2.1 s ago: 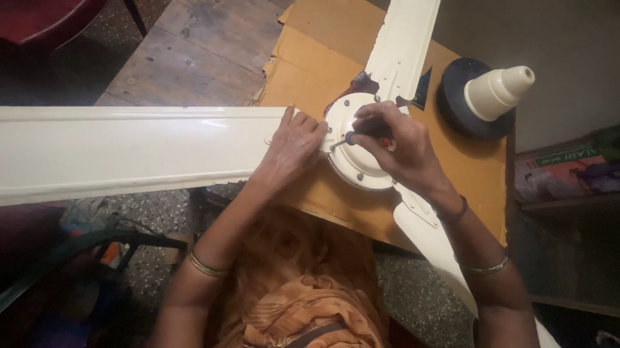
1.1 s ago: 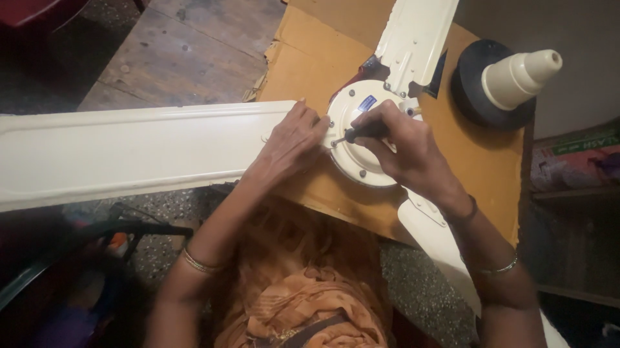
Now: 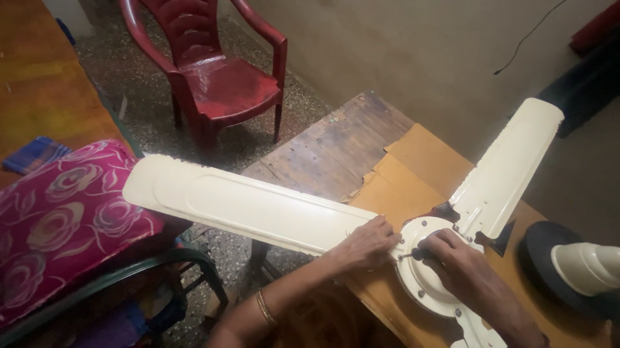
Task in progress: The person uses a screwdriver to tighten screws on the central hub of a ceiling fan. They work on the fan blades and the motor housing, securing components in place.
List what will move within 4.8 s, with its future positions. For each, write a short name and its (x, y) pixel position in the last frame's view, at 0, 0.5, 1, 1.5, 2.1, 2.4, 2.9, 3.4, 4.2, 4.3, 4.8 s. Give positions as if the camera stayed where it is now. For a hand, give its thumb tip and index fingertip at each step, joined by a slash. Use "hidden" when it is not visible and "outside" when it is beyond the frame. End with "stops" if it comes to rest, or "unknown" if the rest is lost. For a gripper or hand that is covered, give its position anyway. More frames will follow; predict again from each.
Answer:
black-handled screwdriver: (420, 254) (430, 253) (436, 246) (425, 243) (433, 237) (433, 228) (429, 227) (427, 222) (426, 227) stops
left hand: (391, 254)/(392, 239) (393, 248)/(403, 236) (395, 247)/(405, 228) (390, 243)/(399, 227) stops
right hand: (422, 259)/(423, 249) (425, 261)/(433, 255) (421, 247)/(440, 247) (426, 247)/(430, 239) (431, 240)/(438, 233) (436, 234)/(437, 224) (429, 231)/(431, 221) (422, 224)/(427, 219) (428, 232)/(429, 225) (428, 231)/(429, 226) (426, 218)/(433, 233)

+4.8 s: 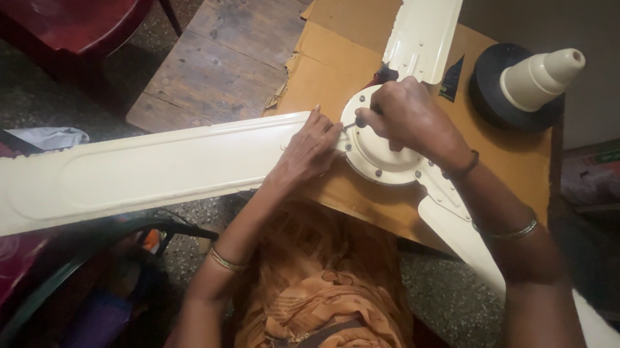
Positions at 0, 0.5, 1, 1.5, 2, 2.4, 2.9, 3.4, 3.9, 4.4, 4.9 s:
black-handled screwdriver: (362, 121) (412, 73) (445, 81) (464, 183) (450, 180) (445, 177) (429, 175) stops
left hand: (341, 153)/(338, 126) (338, 151)/(340, 123) (344, 163)/(339, 121) (400, 183)/(380, 115) (407, 160)/(379, 100) (405, 155)/(374, 102) (408, 153)/(369, 106) (408, 152)/(367, 107) (406, 152)/(366, 108) stops
right hand: (362, 109)/(374, 121) (417, 85)/(415, 64) (451, 89)/(449, 75) (473, 195)/(467, 180) (456, 192)/(452, 176) (453, 188)/(446, 172) (434, 187)/(431, 174) (429, 183)/(443, 164) (422, 184)/(442, 180) (429, 187)/(429, 168) (425, 185)/(432, 164)

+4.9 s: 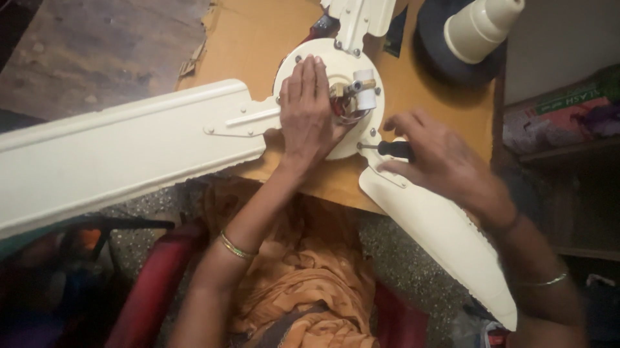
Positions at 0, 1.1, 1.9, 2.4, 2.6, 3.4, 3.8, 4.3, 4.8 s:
black-handled screwdriver: (389, 149) (420, 136) (404, 132) (405, 132) (403, 134) (404, 130) (400, 131) (421, 119) hidden
left hand: (358, 114)/(313, 60) (360, 110)/(309, 63) (368, 107)/(322, 71) (367, 108)/(329, 89) (370, 110)/(328, 93) (366, 112)/(319, 71) (362, 114)/(318, 71) (367, 113)/(315, 67) (364, 112)/(324, 101)
right hand: (381, 161)/(389, 135) (419, 149)/(420, 132) (406, 143)/(405, 125) (397, 137)/(410, 127) (403, 146)/(408, 120) (399, 136)/(413, 120) (398, 141)/(408, 128) (420, 122)/(431, 112) (443, 100)/(442, 85)

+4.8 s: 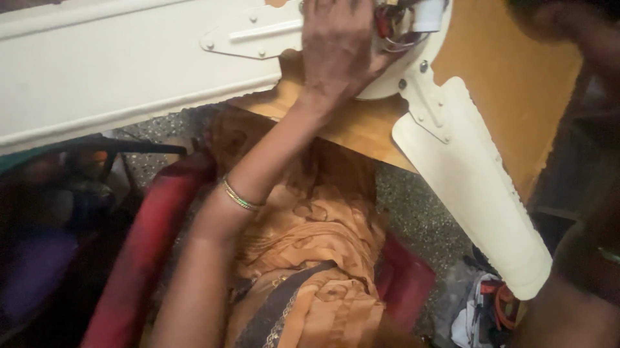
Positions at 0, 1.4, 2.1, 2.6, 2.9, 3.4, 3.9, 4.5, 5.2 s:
left hand: (417, 39)/(366, 15) (417, 10)/outside (420, 23)/outside (422, 27)/outside (426, 20)/outside (426, 29)/outside (427, 36)/outside (424, 28)/outside (427, 31)/outside
right hand: (532, 38)/(539, 14) outside outside outside outside outside outside outside outside

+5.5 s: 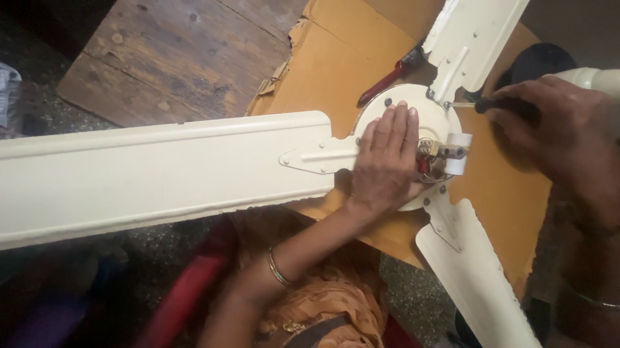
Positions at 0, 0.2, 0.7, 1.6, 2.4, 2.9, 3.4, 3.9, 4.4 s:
black-handled screwdriver: (488, 104) (487, 106) (488, 109) (487, 103) (542, 189) (495, 313) (383, 292) (337, 298) (328, 296)
left hand: (440, 173)/(407, 111) (442, 174)/(407, 111) (436, 175)/(409, 112) (442, 169)/(410, 109) (442, 167)/(410, 108) (401, 245)/(399, 212) (301, 276)/(296, 273) (305, 249)/(299, 251) (306, 251)/(297, 257)
right hand: (489, 115)/(499, 96) (494, 109)/(496, 97) (496, 100)/(506, 118) (495, 99)/(508, 112) (551, 200)/(573, 192) (498, 322)/(510, 316) (389, 304)/(393, 286) (336, 300)/(340, 293) (329, 303)/(332, 292)

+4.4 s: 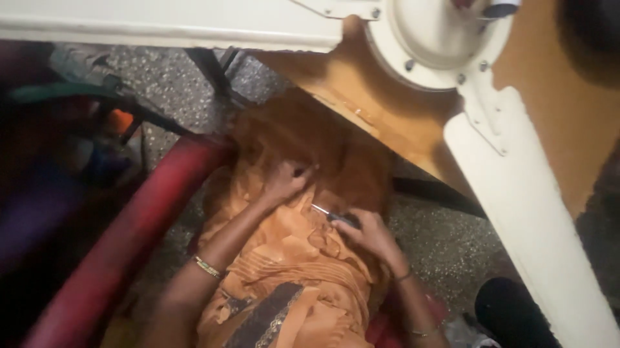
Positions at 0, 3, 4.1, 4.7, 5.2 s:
black-handled screwdriver: (336, 218) hidden (372, 209) (374, 192) (374, 177)
left hand: (316, 168)/(307, 177) (191, 116)/(181, 115) (284, 166)/(277, 155) (334, 200)/(329, 194) (355, 196)/(335, 182)

